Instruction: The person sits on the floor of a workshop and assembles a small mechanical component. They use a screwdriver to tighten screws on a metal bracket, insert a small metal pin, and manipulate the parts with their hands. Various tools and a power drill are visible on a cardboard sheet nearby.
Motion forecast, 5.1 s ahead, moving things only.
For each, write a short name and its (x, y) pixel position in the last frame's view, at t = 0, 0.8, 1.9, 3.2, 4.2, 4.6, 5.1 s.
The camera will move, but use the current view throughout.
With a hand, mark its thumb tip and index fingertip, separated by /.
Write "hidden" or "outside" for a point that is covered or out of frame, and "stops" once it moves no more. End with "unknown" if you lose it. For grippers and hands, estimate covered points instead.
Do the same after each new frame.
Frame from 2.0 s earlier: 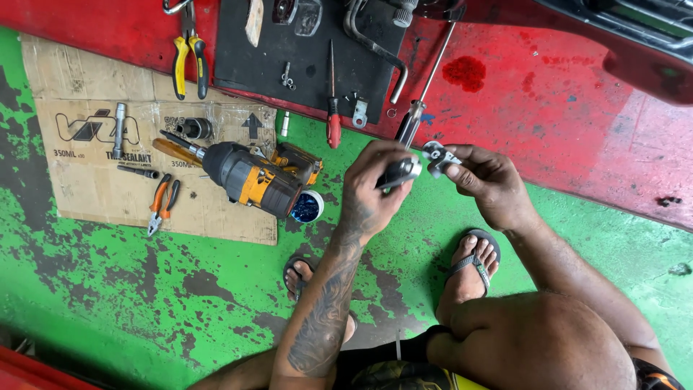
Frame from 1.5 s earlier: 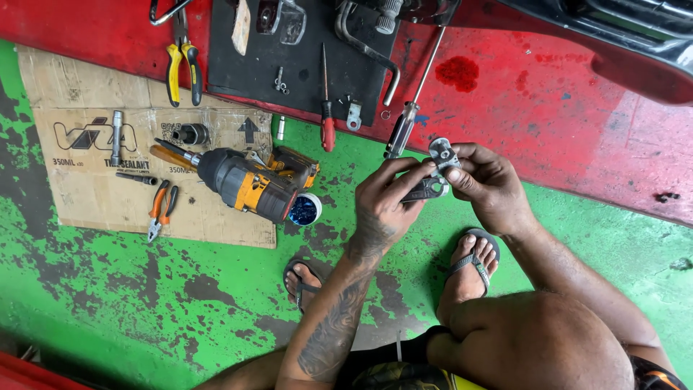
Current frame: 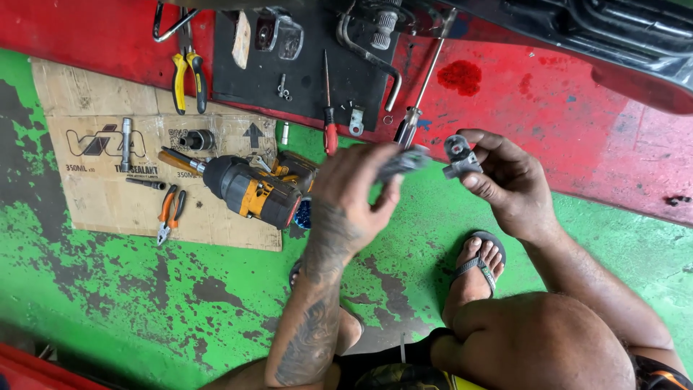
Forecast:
long silver metal foot peg: (401, 165) (388, 135) (412, 180) (417, 186) (434, 188) (435, 194) (419, 195)
small metal pivot bracket: (461, 158) (476, 139) (487, 168) (486, 199) (511, 186) (510, 190) (479, 197)
small metal ring: (388, 119) (396, 113) (446, 169) (446, 182) (453, 179) (459, 183) (443, 198)
left hand: (391, 176)/(393, 148) (388, 136)/(394, 123) (422, 184)/(415, 153) (422, 187)/(424, 168) (443, 192)/(438, 164) (444, 198)/(441, 170) (424, 202)/(430, 179)
right hand: (457, 176)/(462, 134) (473, 152)/(461, 138) (452, 177)/(453, 172) (449, 184)/(454, 180) (468, 184)/(470, 166) (462, 192)/(469, 176) (450, 212)/(448, 202)

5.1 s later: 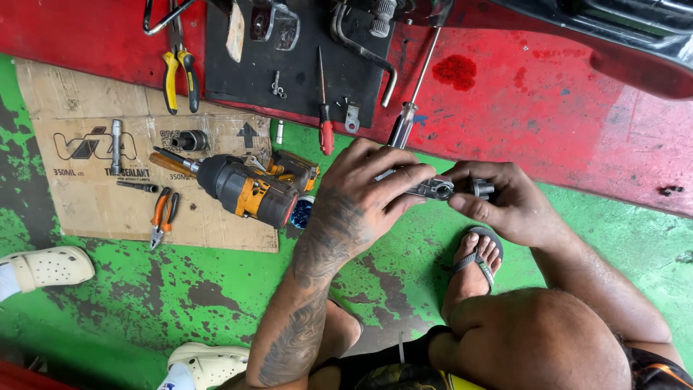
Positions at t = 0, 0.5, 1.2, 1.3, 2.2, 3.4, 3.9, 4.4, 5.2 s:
long silver metal foot peg: (420, 186) (421, 178) (423, 182) (422, 182) (428, 175) (427, 183) (419, 181) (417, 179) (429, 194)
small metal pivot bracket: (480, 188) (495, 187) (499, 193) (499, 191) (496, 194) (513, 189) (488, 206) (484, 185) (486, 177)
small metal ring: (444, 190) (443, 172) (445, 180) (443, 178) (451, 167) (451, 179) (439, 174) (441, 175) (452, 175)
left hand: (425, 194)/(432, 170) (428, 187)/(426, 158) (427, 188)/(428, 164) (427, 186)/(428, 164) (436, 179)/(433, 152) (438, 189)/(429, 166) (434, 190)/(424, 161) (427, 186)/(429, 162) (438, 192)/(443, 169)
right hand: (450, 204)/(448, 195) (449, 188)/(458, 158) (452, 193)/(461, 173) (453, 190)/(462, 168) (455, 178)/(460, 173) (465, 188)/(468, 164) (446, 195)/(443, 180) (447, 194)/(448, 186) (454, 186)/(451, 176)

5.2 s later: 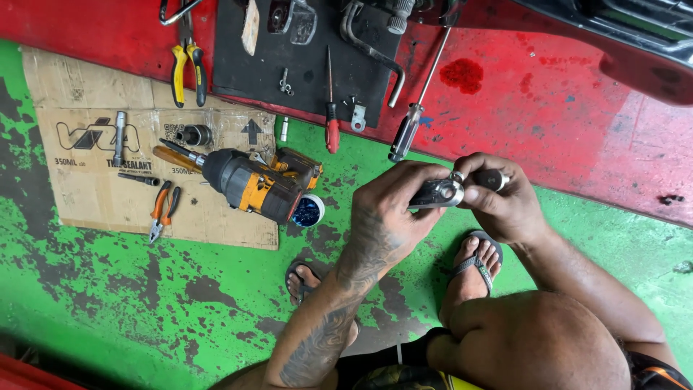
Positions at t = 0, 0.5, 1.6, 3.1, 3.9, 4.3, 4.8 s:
long silver metal foot peg: (435, 194) (410, 185) (404, 167) (413, 166) (400, 163) (384, 164) (401, 178)
small metal pivot bracket: (491, 180) (519, 179) (480, 225) (498, 206) (461, 189) (440, 178) (440, 175)
small metal ring: (457, 177) (472, 174) (427, 205) (434, 207) hidden hidden hidden
left hand: (444, 193)/(450, 169) (419, 205)/(408, 169) (416, 162)/(403, 159) (428, 165)/(409, 164) (424, 201)/(395, 148) (406, 186)/(376, 140) (412, 185)/(397, 176)
right hand: (459, 188)/(456, 178) (473, 177)/(471, 168) (434, 210)/(436, 202) (454, 210)/(460, 195) (443, 210)/(435, 179) (441, 200)/(429, 162) (437, 200)/(435, 159)

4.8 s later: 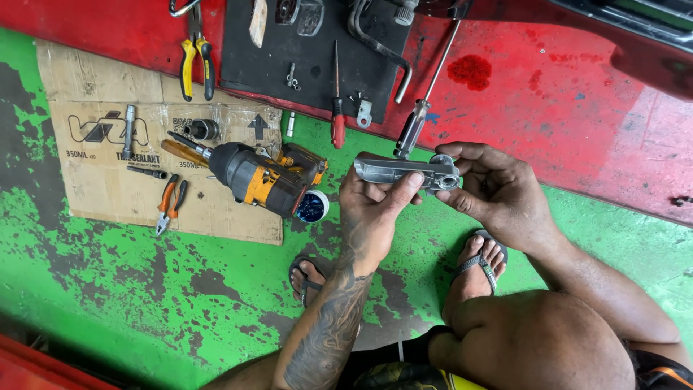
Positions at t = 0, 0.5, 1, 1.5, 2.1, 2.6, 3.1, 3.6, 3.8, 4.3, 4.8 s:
long silver metal foot peg: (404, 172) (408, 175) (409, 174) (406, 176) (407, 178) (418, 176) (424, 180) (421, 183) (422, 183) (425, 182) (430, 180)
small metal pivot bracket: (444, 170) (448, 167) (450, 165) (447, 166) (447, 172) (458, 173) (459, 178) (457, 181) (457, 184) (456, 180) (461, 176)
left hand: (415, 178)/(401, 170) (418, 181)/(401, 179) (419, 182)/(401, 179) (419, 178)/(402, 177) (433, 174)/(401, 183) (430, 186)/(389, 142) (448, 182)/(438, 160) (440, 181)/(436, 165) (439, 186)/(436, 169) (432, 183)/(439, 156) (452, 193)/(463, 172)
right hand: (440, 195)/(439, 154) (443, 190)/(445, 150) (444, 187)/(450, 149) (442, 191)/(448, 149) (442, 189)/(447, 154) (451, 188)/(458, 153) (445, 196)/(451, 163) (449, 194)/(449, 166) (449, 198)/(451, 167) (449, 193)/(446, 163) (455, 186)/(446, 155)

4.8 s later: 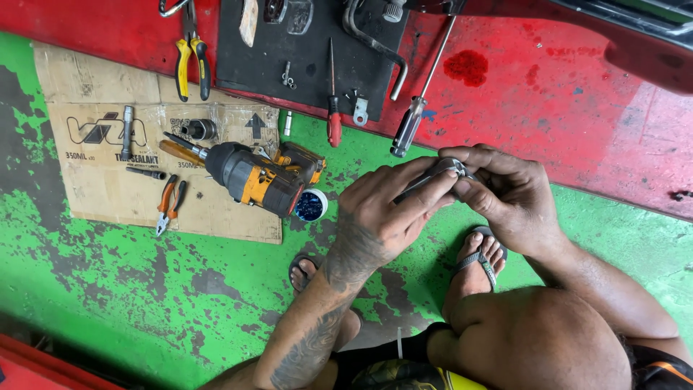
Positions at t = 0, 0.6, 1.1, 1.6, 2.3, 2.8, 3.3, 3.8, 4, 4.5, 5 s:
long silver metal foot peg: (427, 179) (432, 181) (430, 180) (433, 180) (441, 175) (441, 175) (427, 192) (421, 208) (419, 210) (419, 211) (417, 187)
small metal pivot bracket: (458, 173) (463, 181) (469, 179) (473, 181) (471, 170) (470, 182) (473, 199) (460, 215) (460, 216) (458, 218) (467, 195)
left hand: (449, 192)/(459, 170) (449, 195)/(438, 185) (439, 189)/(440, 162) (436, 185)/(438, 163) (448, 190)/(450, 163) (439, 187)/(445, 159) (436, 200)/(454, 173) (444, 222)/(442, 186) (442, 224)/(440, 186) (442, 219)/(442, 189) (441, 193)/(447, 167)
right hand: (452, 184)/(443, 152) (456, 193)/(446, 158) (454, 189)/(450, 158) (455, 188)/(450, 161) (461, 178)/(450, 149) (461, 204)/(462, 158) (472, 219)/(458, 167) (463, 235)/(440, 184) (461, 236)/(437, 187) (459, 239)/(435, 191) (467, 217)/(454, 166)

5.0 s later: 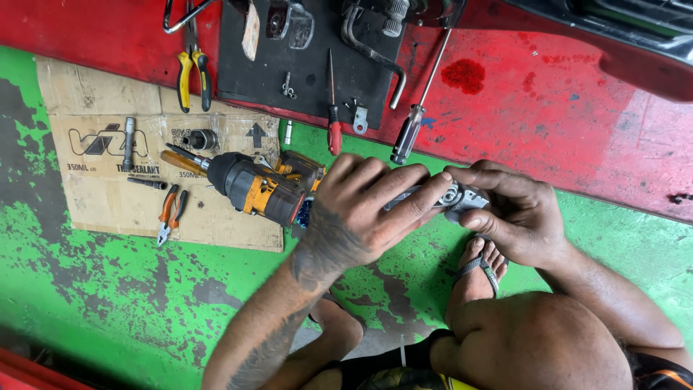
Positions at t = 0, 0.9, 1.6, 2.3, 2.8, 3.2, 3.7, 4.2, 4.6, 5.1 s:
long silver metal foot peg: (419, 195) (424, 182) (389, 173) (384, 174) (404, 181) (407, 180) (411, 182) (412, 182) (414, 184) (419, 189)
small metal pivot bracket: (468, 202) (453, 183) (422, 166) (415, 164) (440, 175) (443, 176) (445, 181) (444, 188) (446, 191) (451, 196)
left hand: (442, 200)/(448, 175) (444, 199)/(429, 157) (421, 187)/(398, 144) (414, 185)/(392, 149) (441, 196)/(413, 154) (444, 197)/(415, 152) (443, 199)/(418, 153) (437, 203)/(424, 158) (434, 200)/(424, 158) (441, 206)/(429, 165)
right hand: (469, 223)/(454, 173) (456, 205)/(448, 155) (476, 171)/(465, 156) (477, 171)/(469, 143) (466, 199)/(472, 182) (462, 196)/(470, 184) (457, 203)/(467, 173) (457, 208)/(457, 175) (459, 209)/(461, 177) (469, 209)/(472, 191)

